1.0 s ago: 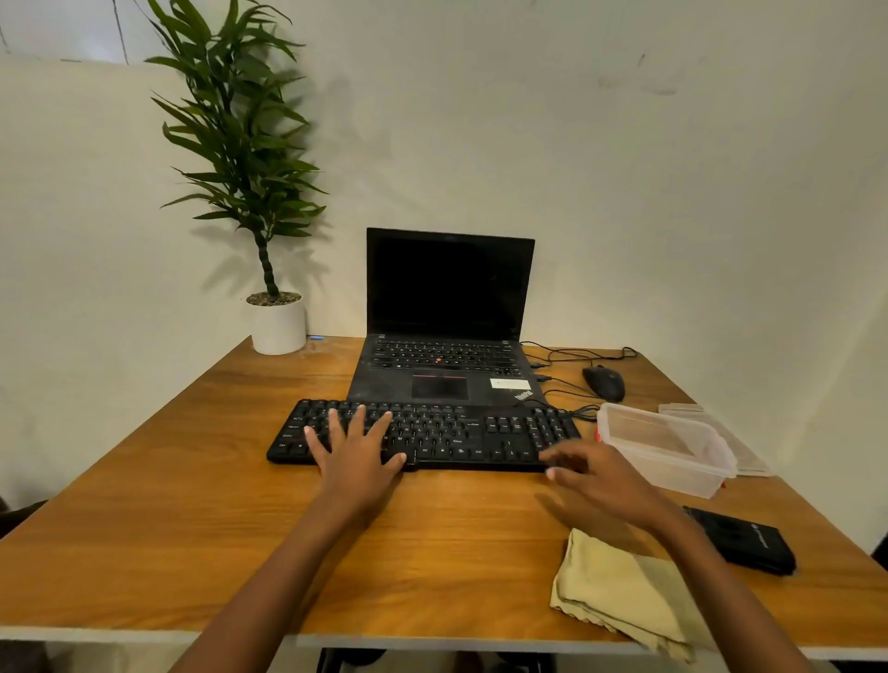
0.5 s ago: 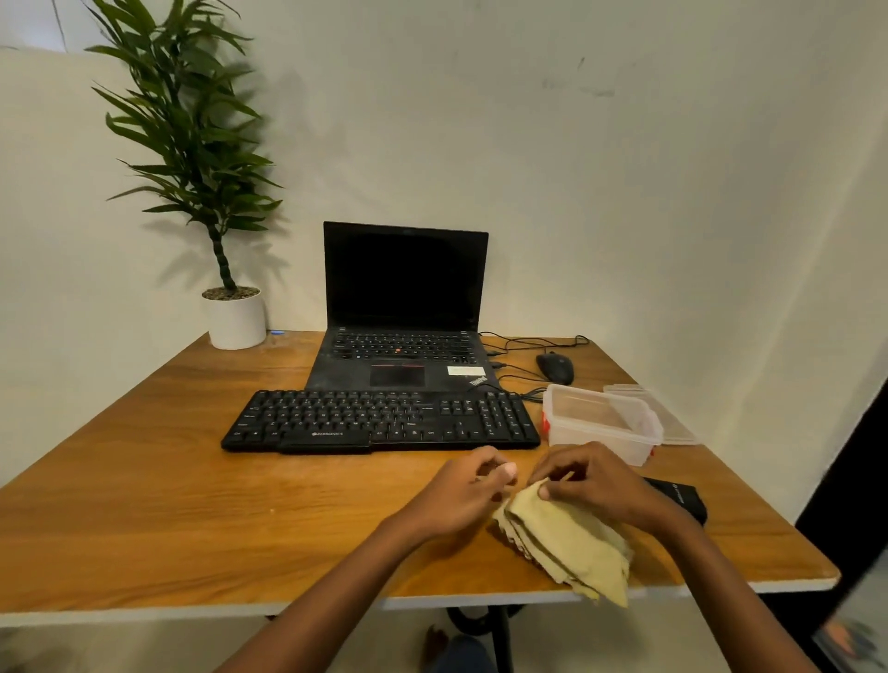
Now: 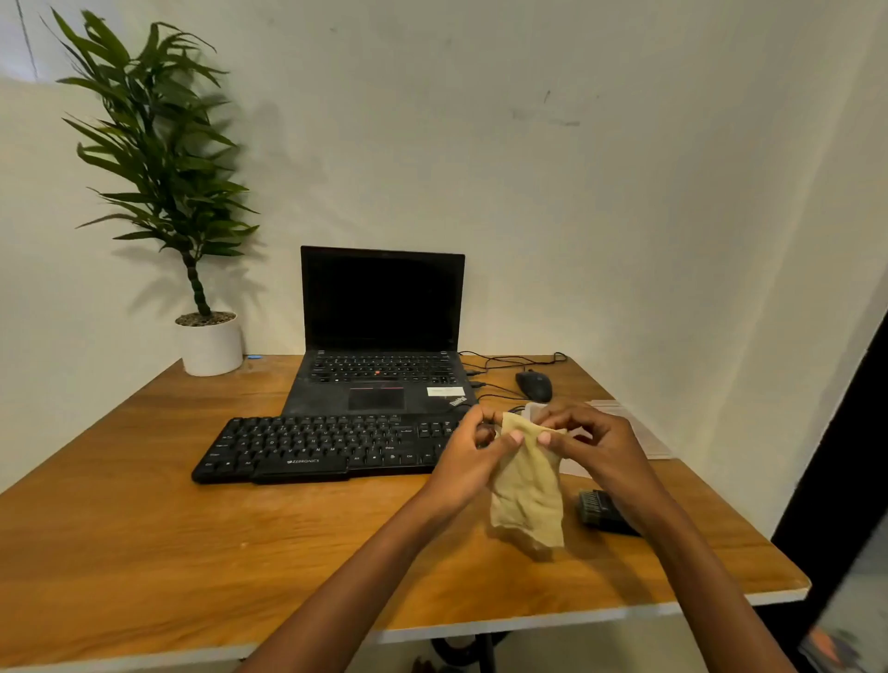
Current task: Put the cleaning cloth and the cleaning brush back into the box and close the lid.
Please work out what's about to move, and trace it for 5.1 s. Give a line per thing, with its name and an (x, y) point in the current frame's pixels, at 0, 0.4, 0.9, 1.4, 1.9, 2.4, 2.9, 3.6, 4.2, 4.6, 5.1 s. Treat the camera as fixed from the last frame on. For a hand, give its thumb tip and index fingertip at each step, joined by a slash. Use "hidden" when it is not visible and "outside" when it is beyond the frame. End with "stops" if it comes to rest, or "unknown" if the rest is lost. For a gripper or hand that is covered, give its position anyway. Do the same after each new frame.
yellow cleaning cloth: (529, 483) (525, 496) (530, 480) (582, 388) (579, 427) (593, 430) (593, 430) (593, 430) (593, 430) (593, 430) hidden
black cleaning brush: (610, 512) (610, 512) (610, 512) (610, 512) (610, 512) (627, 509) (580, 460) (607, 401) (588, 437) stops
clear plastic box with red latches: (572, 441) (572, 441) (572, 441) (572, 441) (572, 441) (572, 441) (572, 441) (575, 433) (581, 441) (597, 463) (591, 461)
clear plastic lid: (631, 429) (631, 429) (631, 429) (631, 429) (631, 429) (631, 429) (631, 429) (631, 429) (631, 429) (649, 412) (601, 429)
left hand: (521, 428)/(515, 423) (518, 435)/(515, 431) (549, 499)/(528, 458) (541, 391)/(533, 375) (543, 413)/(550, 409) (543, 451)/(552, 445) (577, 443)/(574, 443) (544, 417)/(531, 403) (527, 423)/(529, 422) (552, 410)/(555, 396) (553, 409)/(550, 395)
right hand: (537, 433)/(537, 431) (537, 433)/(535, 443) (545, 427)/(568, 430) (616, 395)/(631, 386) (603, 431)/(603, 428) (636, 549)/(624, 492) (561, 488)/(597, 460) (596, 426)/(616, 398) (650, 422)/(675, 431) (677, 426)/(687, 429) (583, 474)/(582, 450)

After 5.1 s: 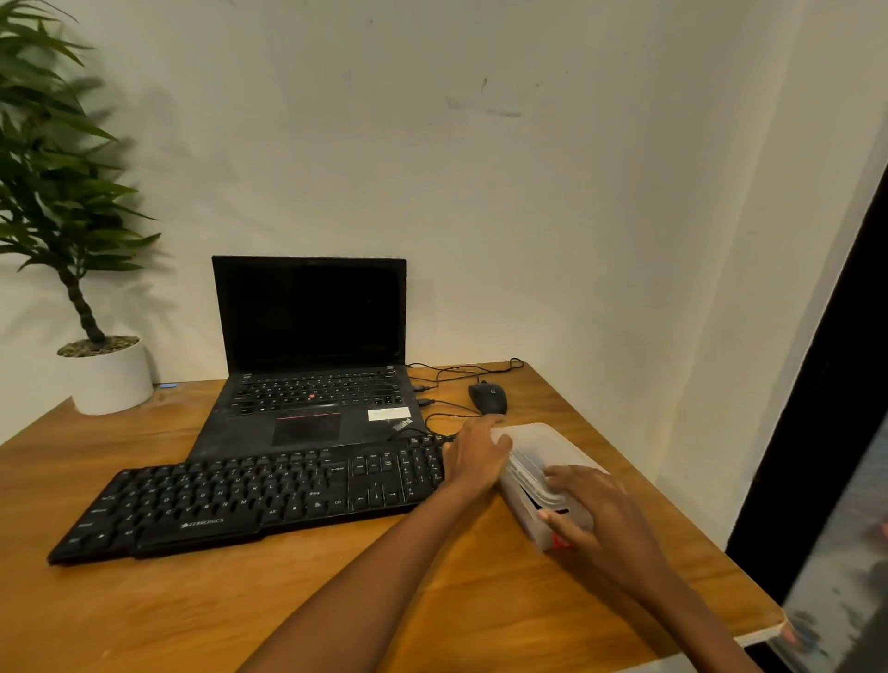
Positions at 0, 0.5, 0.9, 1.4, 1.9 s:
left hand: (505, 431)/(502, 414) (497, 445)/(511, 447) (503, 435)/(498, 433) (501, 441)/(509, 425) (501, 433)/(510, 422)
right hand: (535, 513)/(534, 481) (544, 537)/(537, 487) (607, 509)/(624, 491) (603, 515)/(616, 517) (573, 513)/(590, 507)

